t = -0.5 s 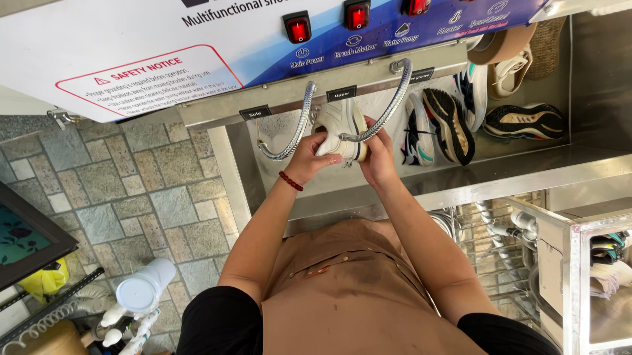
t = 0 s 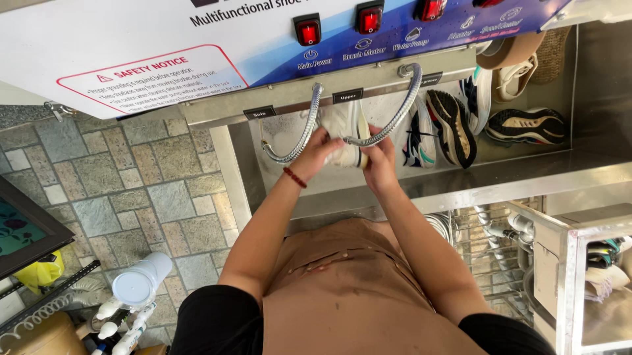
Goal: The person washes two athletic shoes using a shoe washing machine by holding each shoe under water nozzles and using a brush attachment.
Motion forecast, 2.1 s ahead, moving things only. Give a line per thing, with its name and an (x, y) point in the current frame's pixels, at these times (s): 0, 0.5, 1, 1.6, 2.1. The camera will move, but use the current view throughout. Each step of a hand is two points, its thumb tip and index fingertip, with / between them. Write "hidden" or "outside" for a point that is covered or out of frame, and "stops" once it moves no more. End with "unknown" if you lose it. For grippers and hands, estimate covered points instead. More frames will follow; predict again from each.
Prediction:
white athletic shoe: (346, 134) (344, 132) (338, 118) (343, 130) (308, 183)
left hand: (342, 143)/(346, 133) (337, 131)/(339, 120) (335, 115)/(328, 111) (320, 117)/(320, 109) (270, 150)/(286, 140)
right hand: (365, 143)/(365, 122) (360, 137)/(360, 123) (351, 111)/(350, 94) (342, 163)/(365, 125) (317, 229)/(331, 181)

